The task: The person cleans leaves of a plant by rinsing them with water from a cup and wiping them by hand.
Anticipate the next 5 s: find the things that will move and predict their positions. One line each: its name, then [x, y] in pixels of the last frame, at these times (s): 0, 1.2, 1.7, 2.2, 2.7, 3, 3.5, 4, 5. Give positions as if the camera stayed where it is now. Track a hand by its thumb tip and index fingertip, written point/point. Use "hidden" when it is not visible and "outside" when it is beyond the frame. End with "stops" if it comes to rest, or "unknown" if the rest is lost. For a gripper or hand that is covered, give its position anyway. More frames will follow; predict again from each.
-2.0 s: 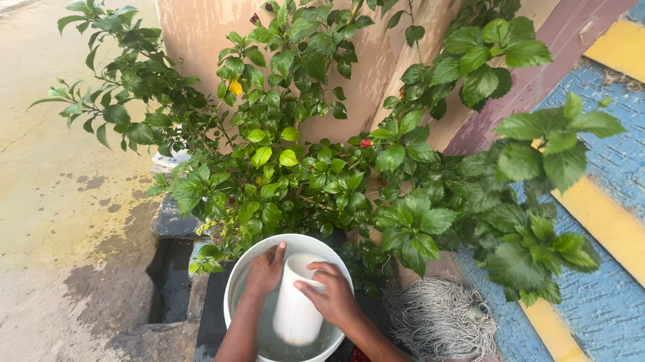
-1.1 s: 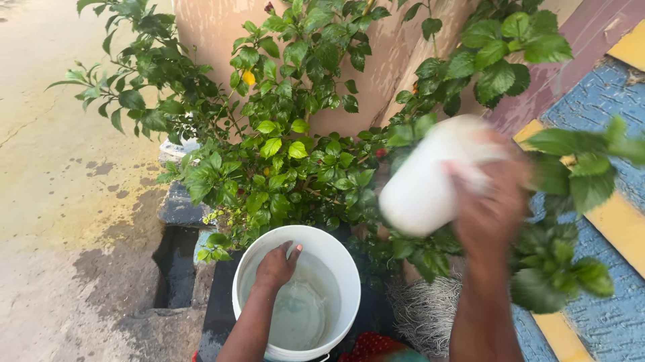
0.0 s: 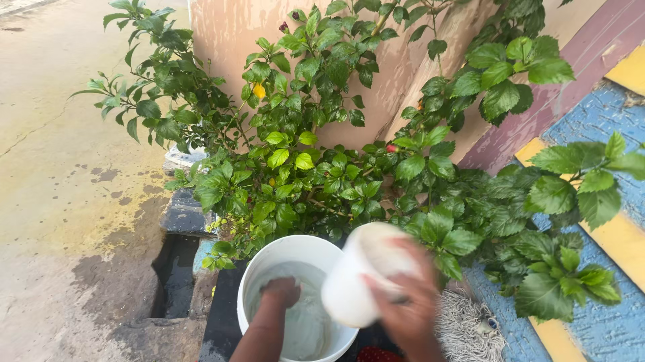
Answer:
white plastic cup: [368, 274] [530, 187] [448, 153] [322, 278] [317, 313] [317, 288] [351, 231] [338, 222] [316, 296]
left hand: [299, 277]/[295, 279] [302, 276]/[294, 260] [301, 271]/[293, 255] [284, 254]/[282, 241] [287, 254]/[282, 240] [284, 253]/[280, 240] stops
right hand: [366, 283]/[385, 278] [490, 142]/[508, 144] [443, 135]/[461, 126] [313, 268]/[324, 260] [294, 286]/[307, 279] [308, 289]/[326, 284] [344, 227]/[355, 216] [338, 217]/[355, 220] [304, 293]/[323, 287]

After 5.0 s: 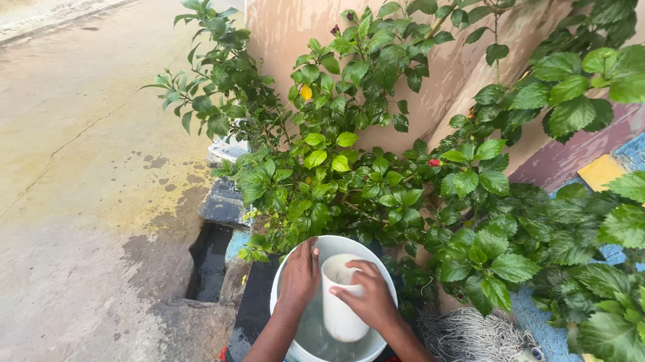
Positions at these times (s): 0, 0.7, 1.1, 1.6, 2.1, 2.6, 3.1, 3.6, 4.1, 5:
white plastic cup: [346, 298] [479, 231] [416, 227] [363, 261] [332, 309] [365, 280] [386, 247] [349, 271] [341, 319] [373, 227]
left hand: [315, 249]/[313, 238] [314, 251]/[312, 239] [316, 252]/[313, 240] [316, 251]/[313, 238] [317, 249]/[312, 237] [313, 248]/[311, 239] [311, 251]/[309, 240] [312, 253]/[309, 244] [317, 303]/[313, 299] [331, 304]/[317, 292]
right hand: [334, 293]/[354, 289] [496, 220]/[512, 221] [424, 211]/[435, 210] [356, 242]/[363, 234] [321, 278]/[335, 281] [363, 280]/[382, 282] [393, 247]/[409, 253] [337, 252]/[344, 235] [324, 293]/[339, 287] [370, 214]/[382, 201]

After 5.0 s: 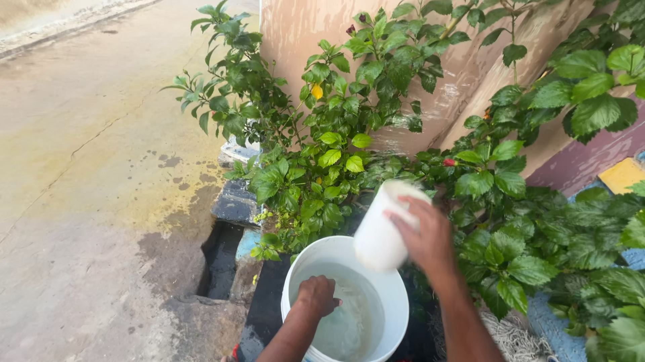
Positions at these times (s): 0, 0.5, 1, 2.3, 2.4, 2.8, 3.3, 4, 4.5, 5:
white plastic cup: [389, 226] [383, 215] [349, 310] [457, 154] [399, 180] [358, 308] [356, 295] [437, 250] [359, 287] [348, 312]
left hand: [341, 304]/[327, 291] [339, 299]/[330, 280] [322, 298]/[323, 292] [329, 311]/[323, 299] [327, 310]/[320, 299] [321, 294]/[319, 282] [324, 301]/[321, 288] [327, 303]/[326, 291] [320, 289]/[322, 276] [319, 282]/[317, 269]
right hand: [387, 214]/[398, 201] [382, 199]/[394, 179] [340, 283]/[354, 282] [443, 144]/[464, 130] [407, 183]/[420, 168] [346, 289]/[356, 283] [352, 281]/[362, 274] [445, 244]/[461, 242] [348, 262]/[354, 248] [329, 283]/[345, 275]

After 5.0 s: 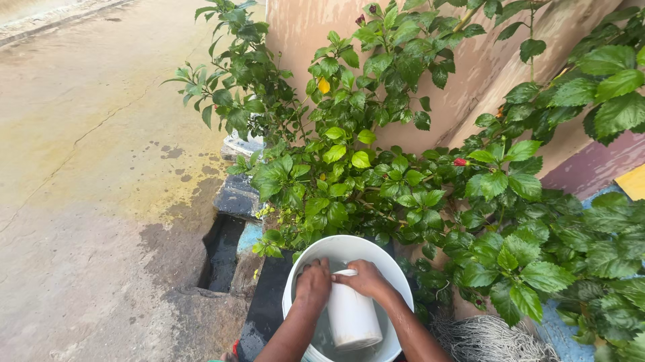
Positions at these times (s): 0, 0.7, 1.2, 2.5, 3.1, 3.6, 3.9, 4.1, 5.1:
white plastic cup: [353, 310] [408, 259] [392, 252] [393, 288] [504, 242] [567, 226] [405, 249] [372, 289] [347, 324]
white plastic bucket: [348, 302] [348, 302] [348, 302] [348, 302] [348, 302] [348, 302] [348, 302] [348, 302] [338, 313]
left hand: [323, 279]/[322, 266] [325, 276]/[325, 257] [324, 272]/[325, 254] [327, 277]/[330, 251] [327, 269]/[331, 246] [328, 268]/[332, 244] [330, 267]/[335, 244] [332, 265]/[338, 243] [271, 307]/[275, 272]
right hand: [334, 280]/[349, 272] [400, 247]/[411, 237] [377, 226]/[387, 197] [389, 284]/[407, 288] [516, 240]/[538, 242] [555, 217]/[580, 226] [407, 234]/[418, 230] [369, 265]/[374, 258] [330, 293]/[343, 286]

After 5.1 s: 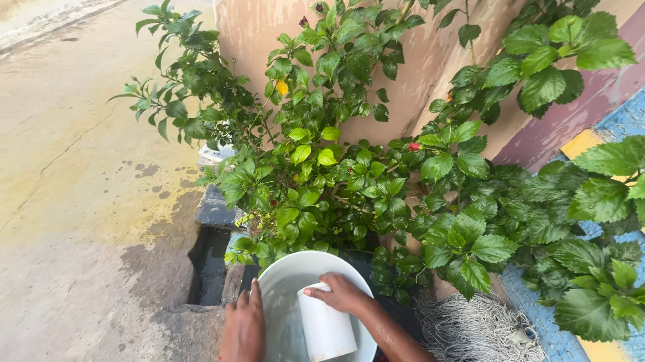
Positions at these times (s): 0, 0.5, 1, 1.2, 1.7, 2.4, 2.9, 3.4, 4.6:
white plastic cup: [326, 321] [318, 306] [321, 316] [314, 327] [316, 334] [317, 336] [315, 319] [332, 312] [332, 312]
left hand: [250, 314]/[251, 280] [308, 252]/[296, 230] [299, 242]/[298, 232] [301, 243]/[300, 233] [305, 245]/[305, 236] [307, 246]/[307, 237] [308, 248]/[307, 238] [351, 223]/[346, 208] [371, 237]/[367, 214]
right hand: [307, 293]/[322, 284] [313, 304]/[321, 292] [325, 305]/[333, 300] [331, 288]/[326, 295] [323, 300]/[327, 305] [324, 299]/[331, 308] [312, 324]/[329, 324] [384, 213]/[404, 198] [443, 230]/[456, 216]

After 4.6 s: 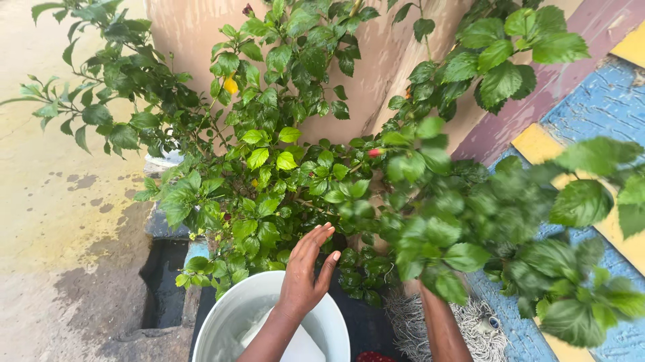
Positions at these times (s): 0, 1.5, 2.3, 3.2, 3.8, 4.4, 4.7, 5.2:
leafy hibiscus branch: [504, 221] [272, 188] [259, 177] [265, 179] [266, 180] [248, 190] [217, 219] [189, 225]
left hand: [337, 254]/[331, 229] [297, 241]/[263, 225] [315, 247]/[278, 215] [340, 266]/[315, 226] [341, 270]/[319, 232] [302, 239]/[237, 235] [295, 240]/[230, 233] [266, 235]/[207, 242]
right hand: [411, 232]/[422, 217] [347, 239]/[342, 217] [331, 202]/[337, 195] [334, 217]/[332, 199] [349, 202]/[334, 198] [338, 244]/[329, 206] [306, 289]/[310, 226] [292, 311]/[305, 245]

